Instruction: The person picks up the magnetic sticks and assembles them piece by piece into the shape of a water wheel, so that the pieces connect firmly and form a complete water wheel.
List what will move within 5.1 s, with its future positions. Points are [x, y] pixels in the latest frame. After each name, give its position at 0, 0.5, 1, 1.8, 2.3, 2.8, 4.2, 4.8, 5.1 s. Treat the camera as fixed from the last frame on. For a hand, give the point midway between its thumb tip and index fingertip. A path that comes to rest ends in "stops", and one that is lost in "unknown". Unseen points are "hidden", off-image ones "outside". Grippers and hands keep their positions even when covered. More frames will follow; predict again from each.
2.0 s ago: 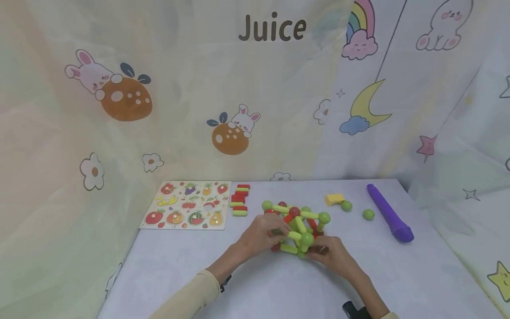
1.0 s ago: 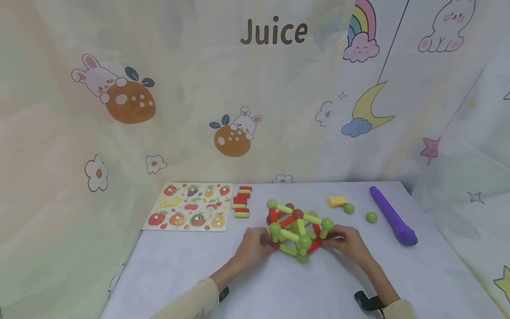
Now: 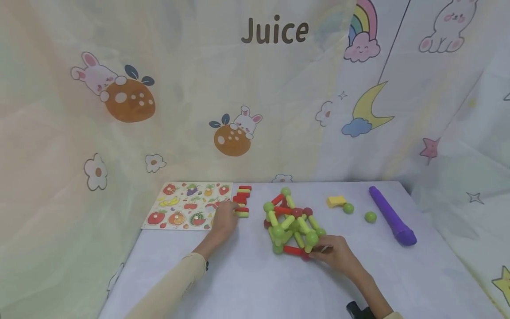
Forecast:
red and green magnetic water wheel structure: [292, 225] [292, 225] [292, 226] [293, 225] [293, 225] [293, 225] [292, 235] stops
light green magnetic stick: [241, 214] [242, 217] [280, 223] [284, 221] [284, 221] [284, 222] hidden hidden hidden
left hand: [241, 212] [242, 218] [273, 228] [291, 237] [292, 238] [290, 231] [277, 241] [258, 211] [263, 209]
right hand: [310, 255] [308, 256] [305, 256] [304, 256] [303, 256] [303, 258] [319, 233] [323, 213] [316, 212]

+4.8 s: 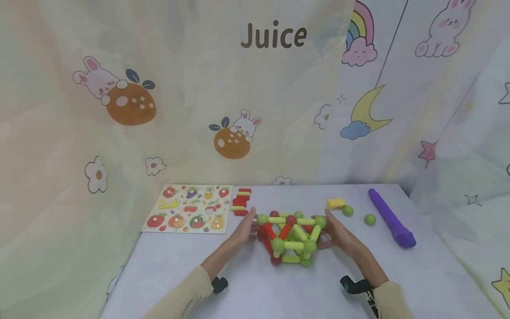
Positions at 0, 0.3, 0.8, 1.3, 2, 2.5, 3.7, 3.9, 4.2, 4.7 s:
left hand: [258, 213] [262, 211] [264, 212] [267, 216] [268, 214] [269, 226] [265, 219] [246, 207] [239, 214] [242, 217]
right hand: [322, 215] [316, 214] [316, 219] [319, 221] [318, 220] [319, 230] stops

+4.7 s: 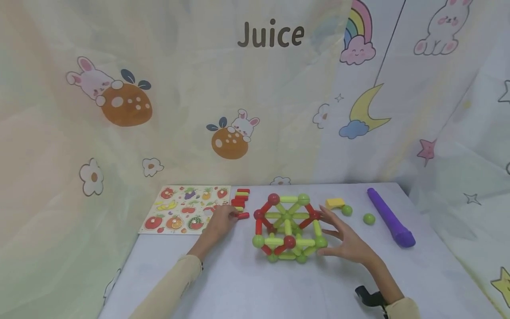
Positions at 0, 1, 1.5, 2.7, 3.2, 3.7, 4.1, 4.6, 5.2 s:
red magnetic stick: [242, 216] [243, 217] [250, 210] [283, 235] stops
light green magnetic stick: [239, 209] [239, 209] [239, 209] [239, 209] [239, 209] [238, 209] [237, 209] [237, 212] [264, 211]
left hand: [241, 218] [244, 219] [248, 211] [286, 232] [288, 233] [257, 211] [232, 209] [235, 213] [264, 216]

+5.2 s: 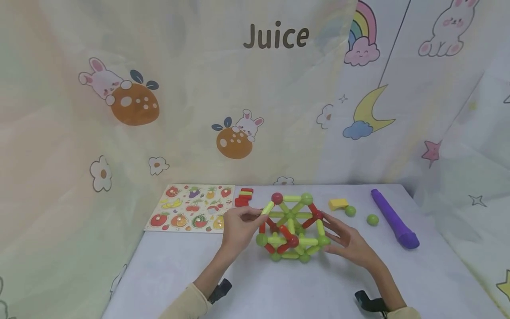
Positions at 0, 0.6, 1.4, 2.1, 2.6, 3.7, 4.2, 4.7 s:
light green magnetic stick: [267, 209] [276, 210] stops
red magnetic stick: [241, 204] [241, 204] [243, 204] [243, 205] [242, 208] [303, 233] stops
left hand: [267, 214] [278, 217] [268, 211] [239, 204] [242, 208] [306, 235] [306, 244] [317, 236]
right hand: [327, 230] [326, 231] [330, 231] [340, 234] [340, 235] [352, 242] stops

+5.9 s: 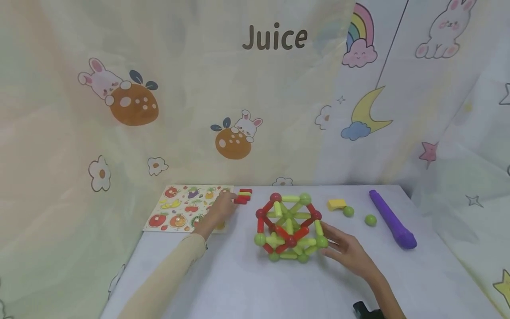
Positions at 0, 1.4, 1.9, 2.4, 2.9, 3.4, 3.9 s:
red magnetic stick: [240, 201] [247, 249] [287, 278] [289, 281] [287, 282] stops
left hand: [238, 202] [245, 253] [284, 282] [288, 283] [280, 274] [266, 240] [266, 241]
right hand: [323, 237] [320, 241] [320, 241] [322, 241] [333, 245] [309, 287] [290, 296]

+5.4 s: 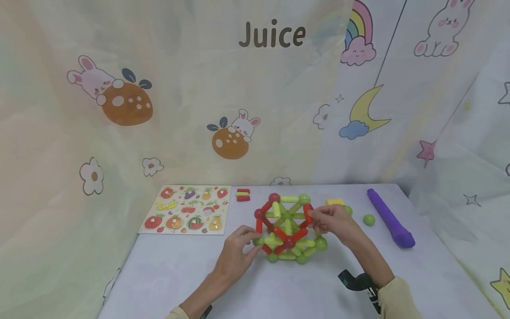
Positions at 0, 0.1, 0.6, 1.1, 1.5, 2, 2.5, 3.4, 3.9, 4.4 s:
green magnetic ball: [369, 220] [369, 220] [368, 219] [368, 219] [364, 221] [329, 226] [313, 230] stops
right hand: [311, 218] [310, 218] [350, 211] [373, 220] [366, 223] [332, 228] [316, 233] [324, 225] [348, 207] [351, 221]

